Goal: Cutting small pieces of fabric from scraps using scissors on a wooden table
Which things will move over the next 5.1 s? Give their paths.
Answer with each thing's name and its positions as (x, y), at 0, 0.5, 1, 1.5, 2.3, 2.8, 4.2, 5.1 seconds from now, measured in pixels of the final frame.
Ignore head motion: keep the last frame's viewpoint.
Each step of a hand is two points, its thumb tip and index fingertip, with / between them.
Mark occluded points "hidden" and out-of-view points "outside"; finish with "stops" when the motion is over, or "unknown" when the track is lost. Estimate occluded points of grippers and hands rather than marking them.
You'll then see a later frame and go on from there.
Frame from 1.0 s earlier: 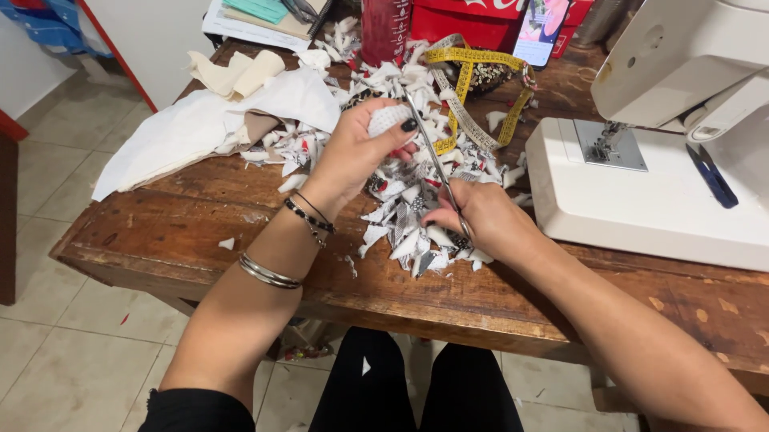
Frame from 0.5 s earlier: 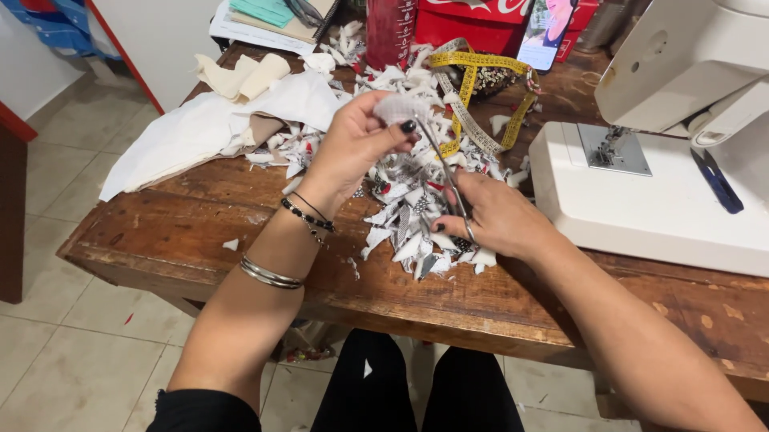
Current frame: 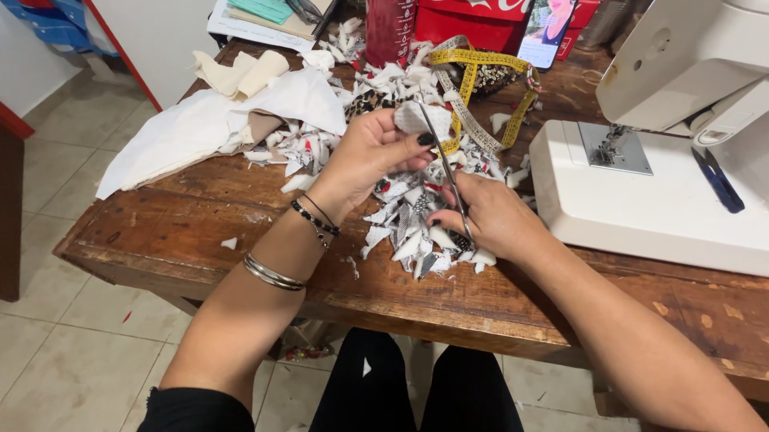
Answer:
metal scissors: (447, 172) (445, 172) (449, 167) (457, 178) (434, 174) (439, 174) (276, 38) (441, 157)
small white patterned fabric piece: (419, 119) (417, 118) (422, 128) (407, 103) (394, 119) (415, 148) hidden hidden
left hand: (424, 141)/(425, 130) (420, 132)/(420, 128) (427, 151)/(433, 144) (407, 126)/(401, 95) (409, 145)/(413, 78) (431, 165)/(427, 169) (257, 79)/(284, 36) (435, 169)/(443, 163)
right hand: (425, 216)/(451, 204) (428, 220)/(446, 211) (430, 217)/(452, 211) (432, 212)/(451, 204) (432, 232)/(453, 228) (442, 228)/(444, 231) (410, 250)/(407, 231) (461, 214)/(430, 200)

